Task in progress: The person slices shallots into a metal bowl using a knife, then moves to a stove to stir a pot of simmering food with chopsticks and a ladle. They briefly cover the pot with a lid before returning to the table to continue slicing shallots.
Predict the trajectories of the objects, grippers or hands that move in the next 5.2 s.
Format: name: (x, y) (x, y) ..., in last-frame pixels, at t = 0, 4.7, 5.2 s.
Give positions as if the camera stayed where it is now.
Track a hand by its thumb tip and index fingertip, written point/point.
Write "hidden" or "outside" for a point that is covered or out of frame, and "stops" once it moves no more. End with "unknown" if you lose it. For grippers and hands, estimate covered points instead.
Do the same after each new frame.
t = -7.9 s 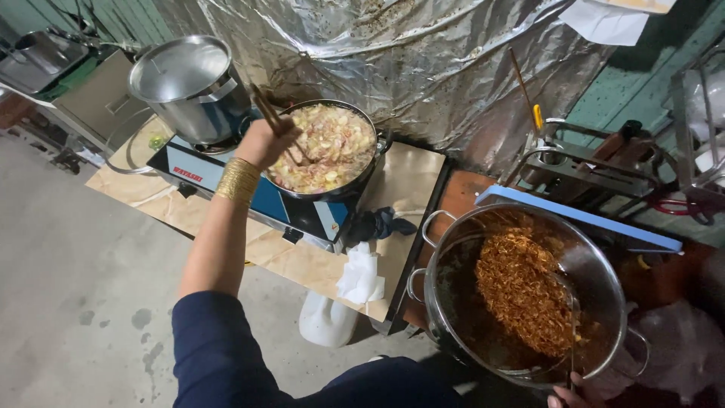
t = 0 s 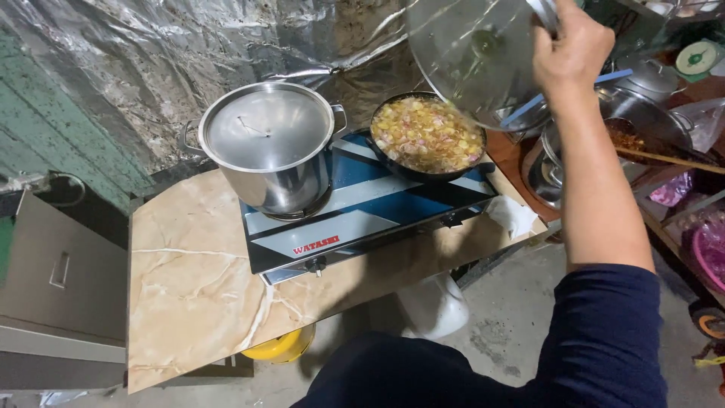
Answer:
right hand: (544, 27)/(546, 12) outside outside

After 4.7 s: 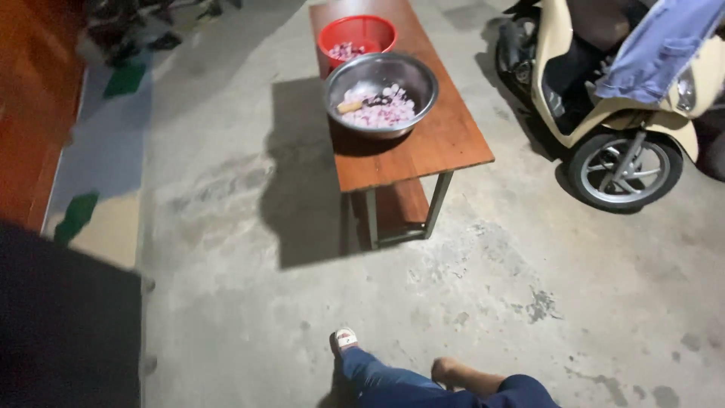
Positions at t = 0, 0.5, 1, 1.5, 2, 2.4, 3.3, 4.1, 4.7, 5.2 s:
knife with wooden handle: (364, 103) (364, 103) (364, 103) (373, 102) (356, 99) (346, 102) (344, 69) (345, 86) (344, 76) (351, 72)
right hand: (424, 366)/(429, 369) (314, 217)/(316, 221) (337, 107)/(344, 107) (356, 106)/(371, 116) (325, 112)/(346, 101) (321, 105)/(344, 106) (324, 73)/(338, 69) (319, 86)/(338, 90) (323, 77)/(340, 77) (329, 75)/(345, 73)

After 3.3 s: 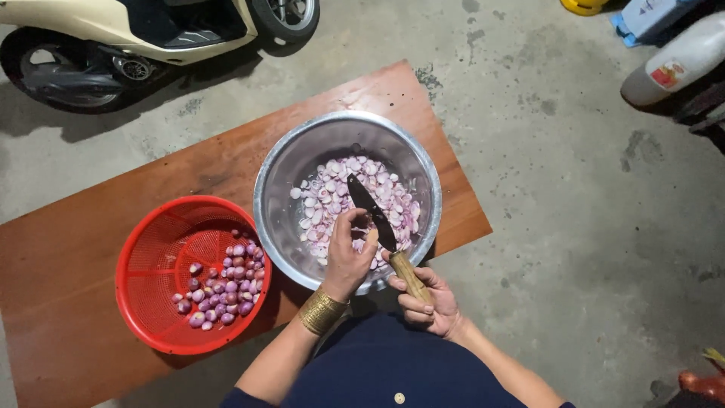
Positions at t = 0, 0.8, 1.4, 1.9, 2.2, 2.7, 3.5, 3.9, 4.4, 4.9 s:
knife with wooden handle: (389, 243) (391, 245) (380, 248) (380, 234) (379, 236) (394, 237) (381, 231) (346, 224) (350, 226) (348, 231)
peeled purple shallot: hidden hidden hidden hidden hidden hidden (236, 234) (318, 201) stops
left hand: (372, 232)/(365, 214) (357, 229)/(353, 211) (359, 233)/(352, 218) (365, 229)/(359, 218) (343, 220)/(344, 214) (234, 236)/(238, 229) (234, 236)/(231, 228) (319, 202)/(317, 193) stops
right hand: (414, 272)/(384, 256) (398, 290)/(402, 255) (386, 285)/(388, 252) (387, 272)/(390, 241) (389, 273)/(392, 241) (404, 257)/(396, 255) (383, 260)/(390, 240) (354, 252)/(355, 233) (353, 254)/(354, 235) (351, 256)/(352, 239)

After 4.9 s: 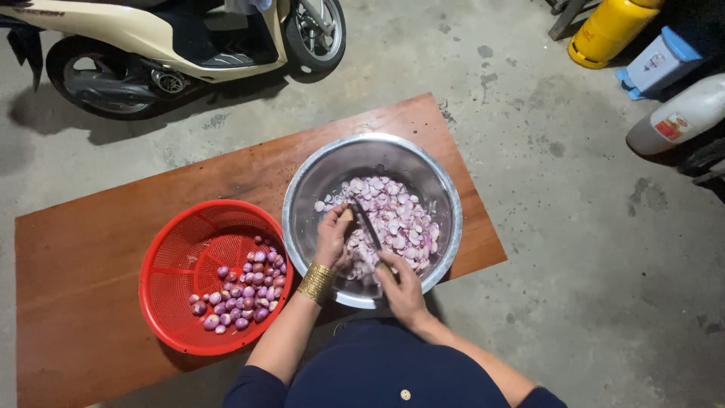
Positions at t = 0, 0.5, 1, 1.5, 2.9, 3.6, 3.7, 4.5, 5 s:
peeled purple shallot: (350, 211) (353, 216) (349, 218) (344, 217) (360, 221) (362, 223) (353, 221) stops

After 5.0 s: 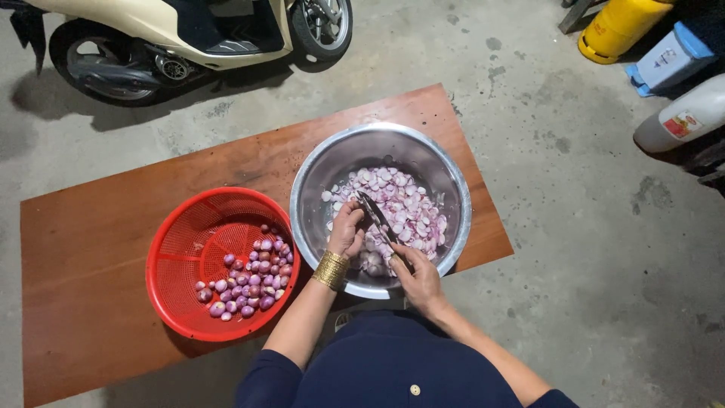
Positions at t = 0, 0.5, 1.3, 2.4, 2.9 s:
knife with wooden handle: (386, 232) (379, 233) (397, 223) (391, 236) (386, 241)
peeled purple shallot: hidden hidden hidden (236, 253) (295, 224)
left hand: (364, 212)/(359, 205) (359, 212)/(355, 206) (370, 238)/(367, 228) (244, 253)/(244, 252) (297, 224)/(296, 214)
right hand: (391, 262)/(392, 245) (385, 263)/(385, 245) (399, 249)/(400, 231) (398, 252)/(400, 242) (393, 257)/(393, 247)

